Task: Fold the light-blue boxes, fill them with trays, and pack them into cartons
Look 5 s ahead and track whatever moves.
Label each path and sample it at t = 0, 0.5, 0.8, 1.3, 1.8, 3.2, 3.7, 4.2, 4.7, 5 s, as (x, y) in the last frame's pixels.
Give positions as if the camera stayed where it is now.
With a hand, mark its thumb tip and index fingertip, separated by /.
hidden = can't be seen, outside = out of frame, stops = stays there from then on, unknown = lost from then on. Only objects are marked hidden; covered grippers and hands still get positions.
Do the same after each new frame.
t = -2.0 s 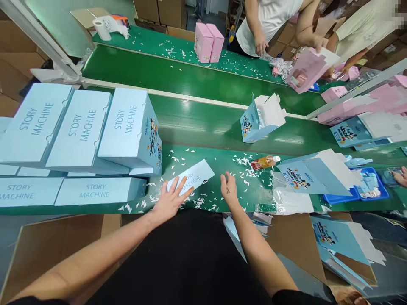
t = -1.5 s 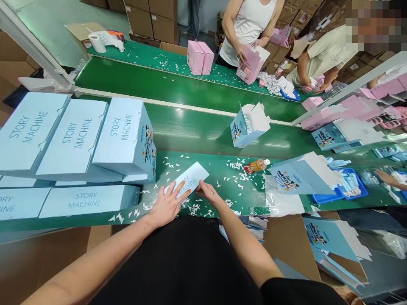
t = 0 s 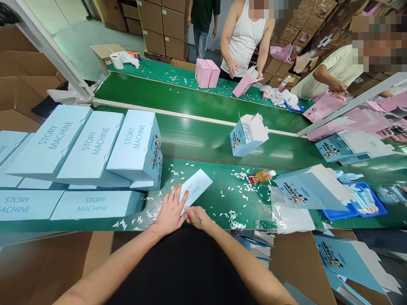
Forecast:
light-blue Story Machine box: (193, 188) (194, 188) (190, 181) (168, 159) (171, 160) stops
light-blue Story Machine box: (247, 136) (247, 136) (247, 136) (240, 124) (226, 138) (202, 216) (205, 222) (205, 232) (204, 242) (201, 249)
left hand: (186, 210)/(188, 192) (186, 211)/(188, 192) (184, 203)/(187, 185) (179, 170)/(179, 152) (178, 206)/(186, 194) (179, 226)/(181, 228) (182, 208)/(172, 196) (167, 226)/(184, 214) (183, 227)/(187, 212) (182, 227)/(186, 211)
right hand: (185, 205)/(185, 219) (185, 203)/(186, 220) (185, 198)/(186, 210) (237, 139)/(243, 133) (241, 154)/(239, 152) (211, 231)/(209, 233) (215, 214)/(227, 204) (220, 227)/(214, 218) (209, 230)/(203, 227) (182, 227)/(182, 225)

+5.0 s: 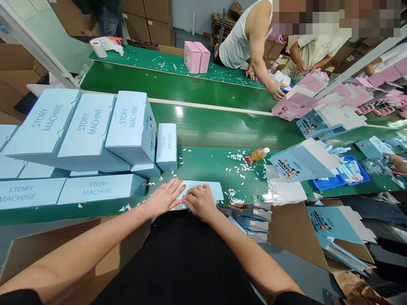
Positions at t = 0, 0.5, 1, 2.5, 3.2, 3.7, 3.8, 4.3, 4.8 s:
light-blue Story Machine box: (198, 191) (197, 193) (196, 192) (198, 193) (196, 193) (202, 173) (203, 172) (201, 172) (198, 172)
left hand: (183, 201)/(186, 188) (181, 200)/(191, 192) (181, 200)/(192, 191) (177, 204)/(195, 197) (175, 202)/(197, 198) (196, 192)/(203, 179) (200, 193)/(204, 178) (198, 192)/(202, 177) (194, 189)/(199, 175)
right hand: (183, 200)/(183, 200) (221, 177)/(220, 166) (211, 203)/(203, 194) (214, 203)/(203, 195) (214, 204)/(202, 196) (222, 180)/(222, 176) (219, 176)/(213, 181) (211, 168)/(210, 180) (210, 164)/(210, 178)

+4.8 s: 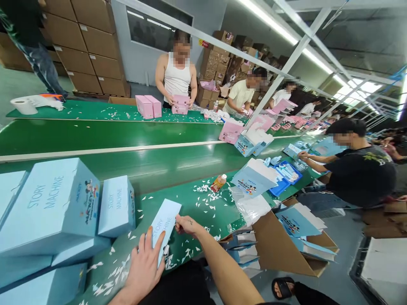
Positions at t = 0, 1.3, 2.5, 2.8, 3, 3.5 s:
light-blue Story Machine box: (162, 227) (153, 230) (147, 241) (149, 237) (149, 234) (147, 231)
left hand: (159, 254)/(163, 232) (160, 257)/(161, 232) (160, 270)/(152, 238) (159, 264)/(152, 236) (157, 264)/(151, 236) (161, 267)/(153, 234)
right hand: (174, 212)/(178, 229) (163, 227)/(162, 217) (164, 246)/(168, 266) (163, 246)/(166, 260) (165, 250)/(169, 254) (161, 257)/(159, 239)

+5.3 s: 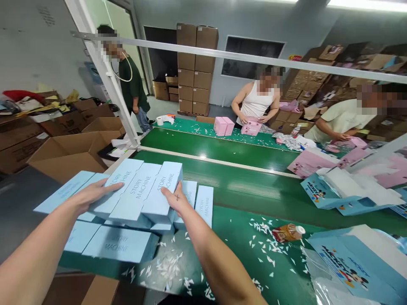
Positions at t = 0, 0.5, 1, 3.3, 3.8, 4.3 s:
row of light-blue boxes: hidden (236, 200) (253, 233) (251, 256) outside outside

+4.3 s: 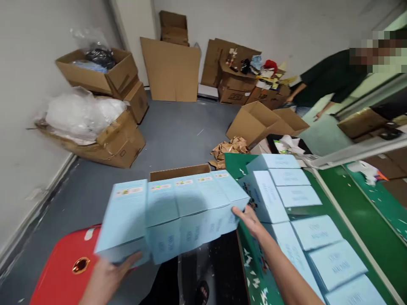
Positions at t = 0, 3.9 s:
row of light-blue boxes: (181, 216) (193, 202)
left hand: (146, 247)/(139, 239) (187, 200)/(186, 202)
right hand: (233, 208)/(231, 202) (197, 228)/(198, 231)

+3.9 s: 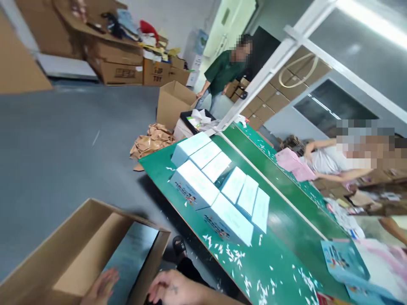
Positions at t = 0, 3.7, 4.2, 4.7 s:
row of light-blue boxes: (233, 184) (160, 213) outside outside
right hand: (147, 296)/(151, 294) (261, 190)/(246, 184) (143, 233)/(145, 226) (115, 250)/(123, 241)

